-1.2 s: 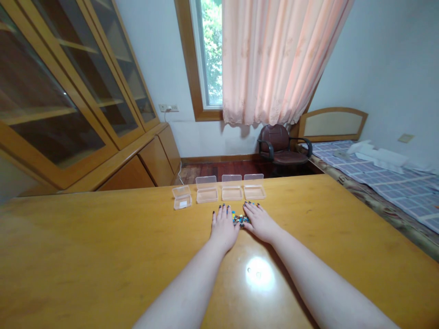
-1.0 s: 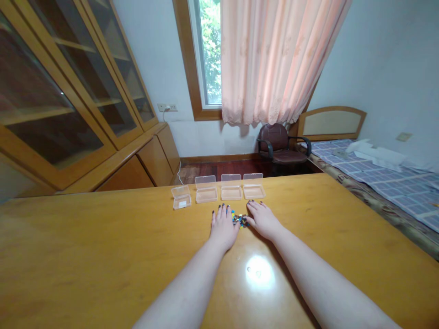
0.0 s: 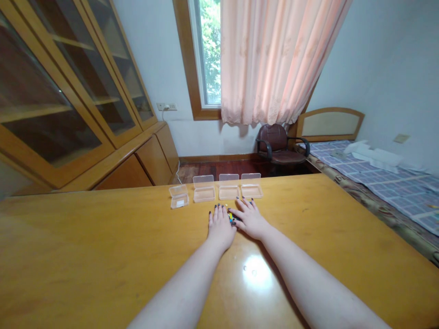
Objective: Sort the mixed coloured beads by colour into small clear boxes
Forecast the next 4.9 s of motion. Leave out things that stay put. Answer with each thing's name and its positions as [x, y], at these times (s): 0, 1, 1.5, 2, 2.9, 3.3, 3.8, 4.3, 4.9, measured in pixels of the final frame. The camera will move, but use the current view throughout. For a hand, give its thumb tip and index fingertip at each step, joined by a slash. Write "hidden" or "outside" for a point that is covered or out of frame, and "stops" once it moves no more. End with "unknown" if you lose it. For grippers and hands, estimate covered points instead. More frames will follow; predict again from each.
pile of mixed coloured beads: [233, 218] [241, 220] [241, 220] [241, 221] [237, 222] [242, 222] [242, 222] [240, 224] [237, 223]
left hand: [234, 224]/[225, 208] [240, 223]/[235, 206] [242, 226]/[240, 208] [242, 226]/[240, 211] [231, 220]/[232, 210] [235, 221]/[237, 213] [239, 223]/[238, 211] [232, 220]/[236, 221] [231, 220]/[234, 219]
right hand: [233, 224]/[230, 210] [246, 225]/[241, 211] [246, 224]/[241, 211] [245, 224]/[240, 219] [239, 230]/[235, 216] [247, 217]/[246, 209] [244, 222]/[240, 213] [246, 218]/[245, 209] [243, 225]/[239, 217]

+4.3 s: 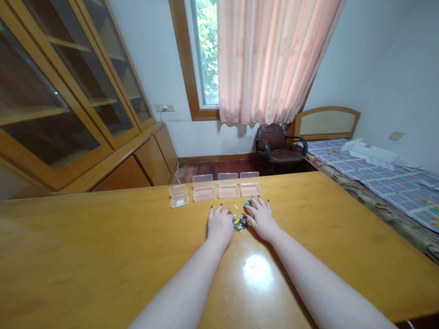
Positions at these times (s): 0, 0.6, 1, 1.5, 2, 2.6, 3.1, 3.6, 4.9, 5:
left hand: [231, 219]/[235, 219] [230, 218]/[233, 217] [222, 214]/[226, 210] [233, 221]/[236, 217] [233, 219]/[234, 207] [242, 226]/[247, 214] [241, 224]/[242, 212] [247, 229]/[249, 218] [243, 222]/[242, 214] [243, 223]/[244, 218]
right hand: [245, 216]/[244, 207] [242, 223]/[238, 216] [241, 222]/[239, 213] [244, 218]/[241, 211] [243, 219]/[241, 210] [254, 208]/[254, 216] [255, 215]/[248, 212] [257, 216]/[251, 216] [254, 215]/[254, 220] [254, 216]/[256, 224]

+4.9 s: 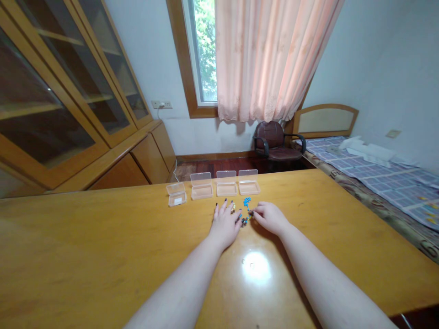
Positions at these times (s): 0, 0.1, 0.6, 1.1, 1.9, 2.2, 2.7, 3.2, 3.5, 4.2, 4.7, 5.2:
left hand: [241, 220]/[241, 212] [242, 220]/[242, 216] [241, 223]/[240, 210] [237, 219]/[237, 210] [241, 225]/[247, 223] [239, 225]/[246, 220] [237, 223]/[242, 213] [237, 223]/[245, 222] [234, 220]/[241, 216] [235, 221]/[242, 217] [233, 219]/[240, 218] [234, 219]/[240, 222]
right hand: [253, 212]/[253, 218] [252, 214]/[254, 222] [250, 213]/[246, 208] [249, 215]/[246, 205] [253, 214]/[251, 219] [250, 218]/[247, 219] [249, 216]/[244, 213] [250, 213]/[246, 207] [249, 221]/[248, 226] [248, 221]/[242, 218] stops

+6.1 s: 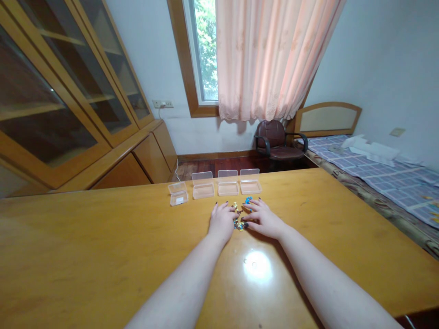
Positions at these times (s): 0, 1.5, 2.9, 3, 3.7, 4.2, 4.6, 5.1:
left hand: [233, 217]/[240, 217] [227, 212]/[232, 211] [241, 220]/[233, 204] [241, 221]/[235, 205] [229, 213]/[232, 202] [227, 213]/[230, 214] stops
right hand: [248, 224]/[242, 221] [249, 218]/[245, 215] [247, 219]/[242, 209] [247, 219]/[242, 209] [245, 221]/[238, 213] stops

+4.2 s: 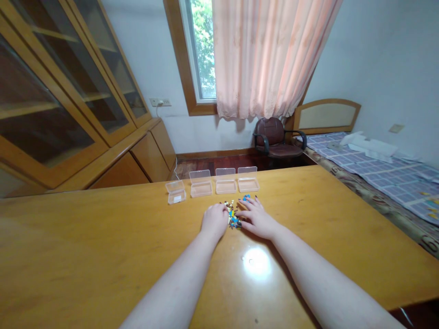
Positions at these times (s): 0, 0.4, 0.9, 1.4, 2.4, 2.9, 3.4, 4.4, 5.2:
left hand: [225, 211]/[228, 212] [230, 214]/[233, 213] [230, 212]/[231, 211] [227, 211]/[229, 211] [227, 214]/[235, 211] [227, 215]/[236, 213] [229, 216]/[237, 209] [226, 215]/[227, 215] [227, 214]/[232, 211]
right hand: [240, 223]/[235, 216] [239, 226]/[234, 213] [240, 223]/[236, 214] [240, 223]/[237, 215] [241, 222]/[238, 213] [240, 223]/[236, 216] [242, 219]/[238, 210] [244, 214]/[242, 209] [239, 225]/[235, 211]

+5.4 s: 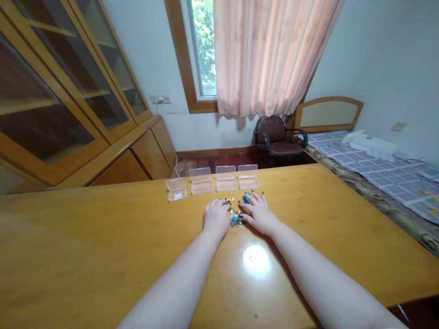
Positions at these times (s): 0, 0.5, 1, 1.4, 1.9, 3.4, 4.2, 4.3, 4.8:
left hand: [228, 211]/[233, 209] [227, 210]/[231, 209] [231, 212]/[233, 214] [236, 215]/[238, 218] [233, 216]/[237, 219] [228, 217]/[228, 218] [233, 223]/[242, 221] [231, 221]/[241, 219] [234, 221]/[243, 222]
right hand: [241, 216]/[239, 206] [239, 220]/[236, 209] [242, 216]/[239, 206] [242, 217]/[240, 215] [244, 215]/[241, 211] [241, 227]/[236, 222] [250, 213]/[243, 213] [250, 215]/[243, 215] [249, 219]/[242, 219]

